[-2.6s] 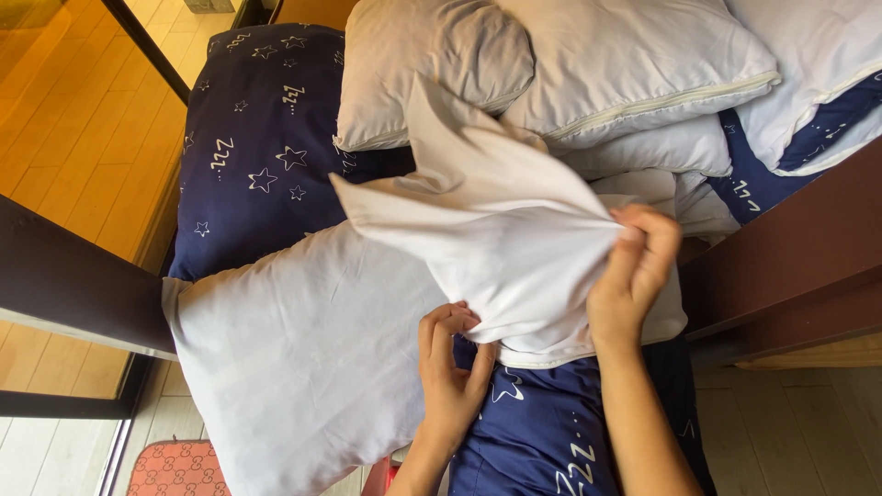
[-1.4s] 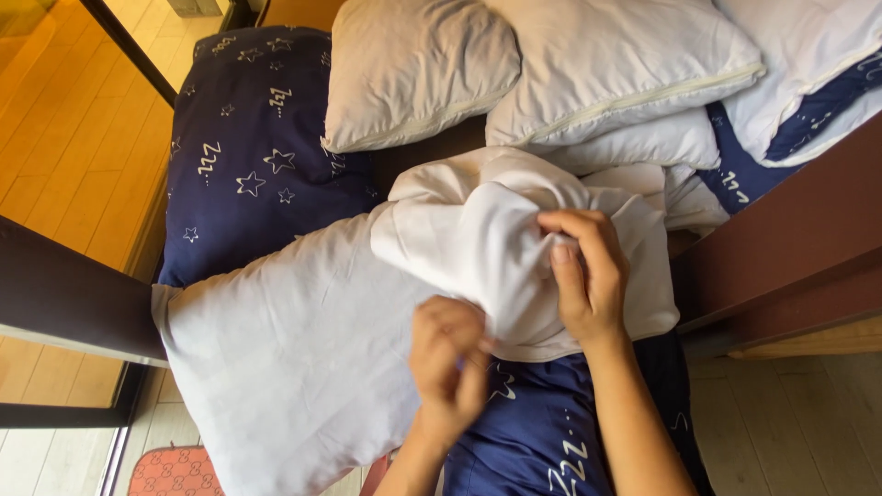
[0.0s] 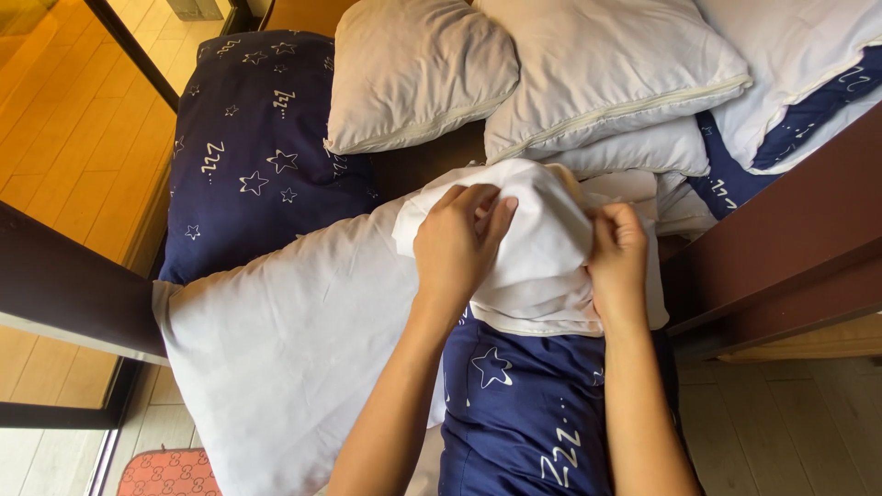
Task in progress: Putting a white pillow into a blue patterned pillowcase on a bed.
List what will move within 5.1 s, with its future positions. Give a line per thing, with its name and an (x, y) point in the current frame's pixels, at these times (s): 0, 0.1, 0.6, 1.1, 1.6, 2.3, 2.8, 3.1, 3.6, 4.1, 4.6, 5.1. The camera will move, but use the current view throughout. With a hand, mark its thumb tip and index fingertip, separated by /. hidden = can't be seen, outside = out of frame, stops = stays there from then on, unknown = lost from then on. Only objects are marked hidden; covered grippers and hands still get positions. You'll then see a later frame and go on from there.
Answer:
white pillowcase: (531, 251) (534, 248) (533, 242) (535, 254) (526, 260) (528, 259) (538, 249) (532, 247) (529, 241) (517, 240) (512, 243) (508, 239)
left hand: (511, 199)/(497, 195) (519, 180)/(516, 178) (528, 301)/(543, 302) (478, 303)/(484, 307) (482, 255)/(481, 246) (488, 294)/(490, 286) (514, 293)/(522, 293) (486, 292)/(483, 293) (502, 235)/(468, 196) (492, 207)/(453, 176) (496, 229)/(459, 207) (473, 188)/(461, 177)
right hand: (596, 209)/(591, 213) (577, 213)/(577, 218) (572, 212)/(560, 199) (616, 212)/(611, 218) (539, 231)/(535, 214) (568, 226)/(563, 212) (630, 218)/(622, 226) (593, 224)/(585, 228) (561, 186)/(550, 166) (540, 225)/(529, 194) (533, 230)/(520, 207) (495, 178)/(496, 170)

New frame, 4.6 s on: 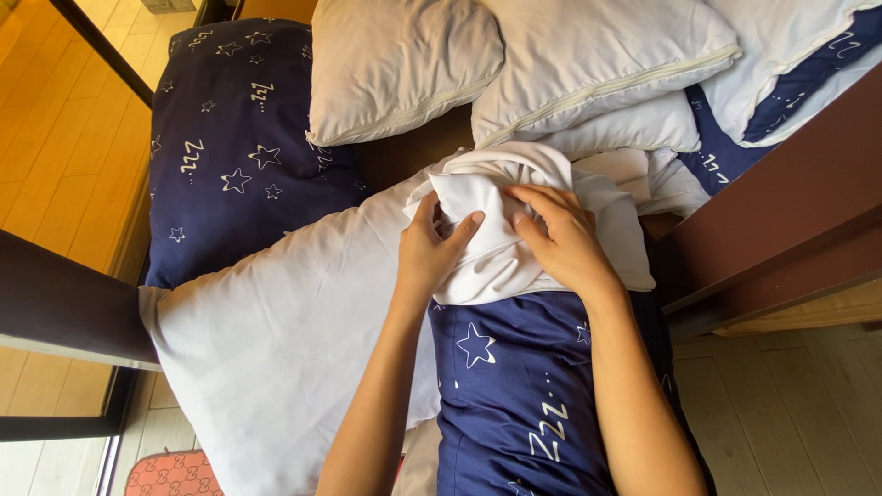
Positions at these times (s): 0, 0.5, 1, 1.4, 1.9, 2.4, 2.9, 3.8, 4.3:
white pillowcase: (502, 229) (496, 225) (501, 229) (500, 237) (496, 227) (484, 244) (488, 297) (478, 280) (483, 343)
navy star-patterned pillow: (547, 380) (547, 380) (547, 380) (547, 380) (547, 380) (547, 380) (546, 484) (529, 419) outside
left hand: (485, 216)/(447, 195) (458, 174)/(445, 164) (484, 188)/(457, 173) (479, 220)/(437, 215) (410, 208)/(411, 208) (384, 240)/(390, 233) (336, 266)/(333, 256) (292, 261)/(251, 224) (473, 189)/(470, 190)
right hand: (522, 214)/(508, 191) (481, 163)/(481, 155) (506, 171)/(505, 170) (482, 201)/(485, 189) (526, 273)/(537, 195) (556, 279)/(549, 277) (582, 470)/(573, 463) (597, 252)/(614, 237) (540, 360)/(614, 295)

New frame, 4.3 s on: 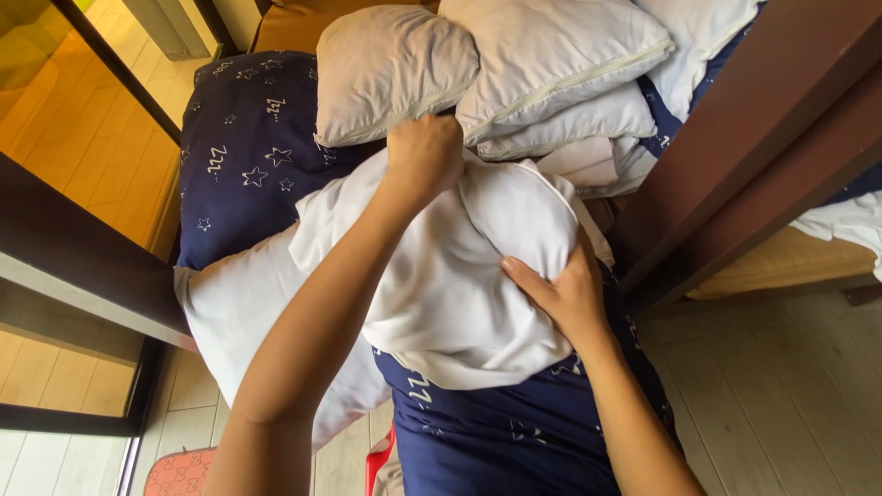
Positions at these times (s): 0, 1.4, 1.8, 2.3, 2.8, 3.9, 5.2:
white pillowcase: (462, 269) (440, 244) (436, 234) (423, 248) (442, 260) (457, 264) (456, 250)
navy star-patterned pillow: (513, 400) (508, 386) (504, 382) (501, 382) (500, 393) (513, 388) (510, 379)
left hand: (448, 150)/(447, 152) (494, 250)/(494, 260) (504, 270)/(504, 258) (538, 226)/(537, 213) (579, 314)/(578, 306) (477, 200)/(465, 185) (499, 207)/(479, 185)
right hand: (501, 259)/(559, 213) (529, 280)/(549, 254) (538, 288)/(557, 263) (555, 290)/(572, 266) (563, 289)/(578, 268) (548, 253)/(560, 234) (549, 183)/(537, 163)

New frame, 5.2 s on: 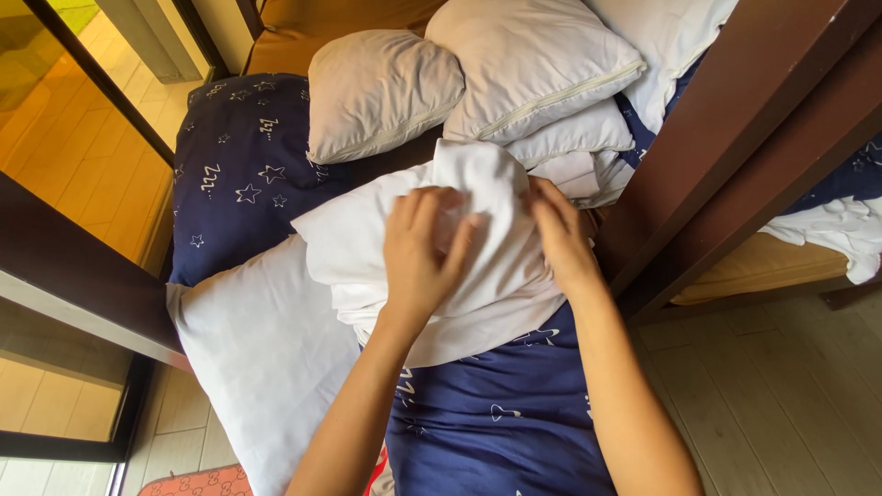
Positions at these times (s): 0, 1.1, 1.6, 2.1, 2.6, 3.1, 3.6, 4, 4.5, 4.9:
white pillowcase: (441, 259) (433, 245) (438, 251) (449, 251) (447, 248) (448, 249) (447, 245) (447, 238) stops
left hand: (479, 217)/(460, 197) (484, 244)/(488, 250) (484, 270)/(476, 271) (471, 182)/(471, 182) (507, 225)/(508, 223) (498, 226)/(502, 229) (482, 246)/(485, 252) (482, 203)/(484, 199) (484, 216)/(491, 206) (499, 209)/(516, 172)
right hand: (527, 193)/(515, 175) (538, 213)/(549, 197) (560, 213)/(551, 209) (568, 219)/(575, 212) (548, 228)/(542, 216) (548, 232)/(535, 218) (525, 204)/(545, 186) (539, 158)/(538, 166) (541, 173)/(566, 164) (533, 190)/(530, 194)

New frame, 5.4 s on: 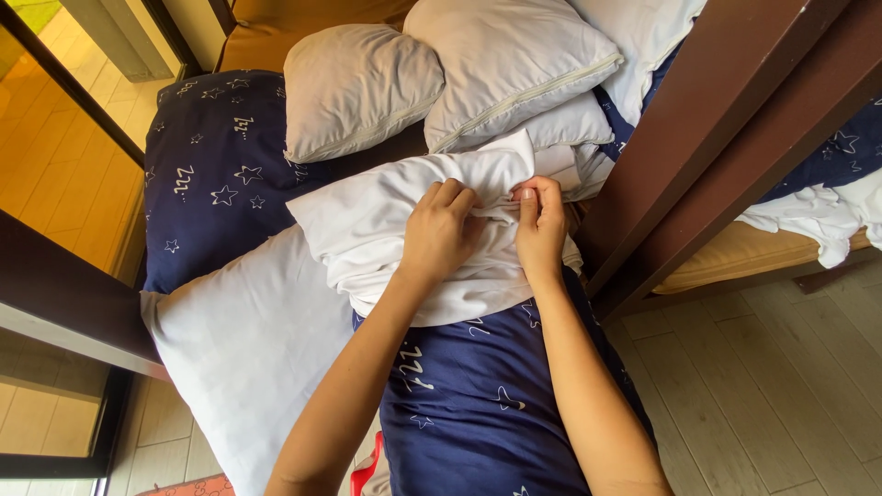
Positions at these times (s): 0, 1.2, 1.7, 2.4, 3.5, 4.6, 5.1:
navy star-patterned pillow: (493, 369) (485, 377) (489, 369) (492, 364) (484, 342) (484, 337) (483, 332)
left hand: (478, 215)/(475, 209) (483, 187)/(468, 197) (481, 191)/(466, 150) (500, 191)/(500, 191) (496, 144)/(493, 134) (485, 155)/(478, 142) (479, 167)/(471, 161)
right hand: (528, 189)/(523, 185) (530, 127)/(527, 140) (528, 168)/(555, 163) (544, 165)/(541, 160) (520, 136)/(514, 133) (520, 150)/(521, 141) (516, 148)/(521, 134)

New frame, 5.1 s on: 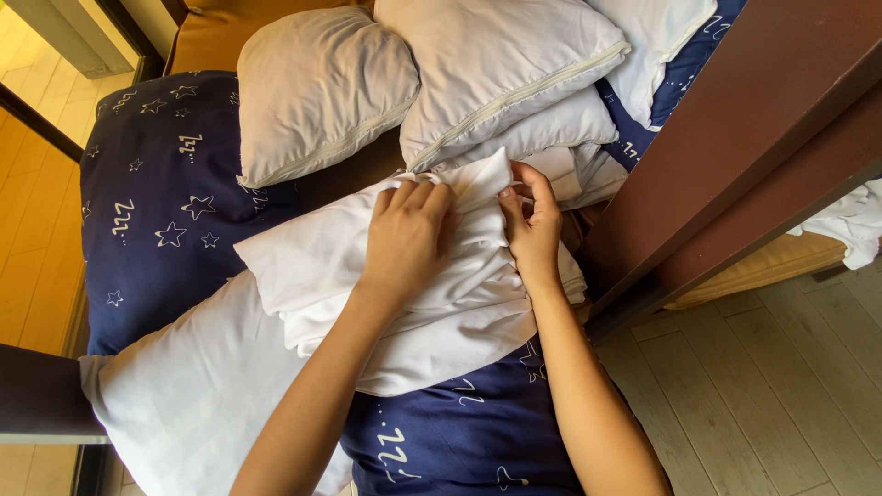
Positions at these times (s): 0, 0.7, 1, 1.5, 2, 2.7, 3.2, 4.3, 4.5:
white pillowcase: (411, 278) (417, 284) (420, 286) (423, 284) (412, 281) (433, 284) (421, 305) (406, 335) (413, 333)
navy star-patterned pillow: (471, 424) (477, 426) (479, 430) (485, 433) (487, 438) (493, 433) outside outside (469, 481)
left hand: (458, 215)/(448, 208) (510, 200)/(494, 177) (504, 193)/(485, 174) (483, 187)/(476, 182) (399, 138)/(393, 138) (455, 306)/(434, 257) (499, 437)/(487, 434) (442, 443)/(410, 417) (408, 278)/(379, 266)
right hand: (504, 182)/(510, 164) (514, 236)/(514, 177) (518, 241)/(518, 178) (551, 216)/(546, 190) (543, 278)/(531, 271) (586, 340)/(576, 317) (508, 379)/(500, 306) (517, 231)/(526, 197) (498, 248)/(534, 210)

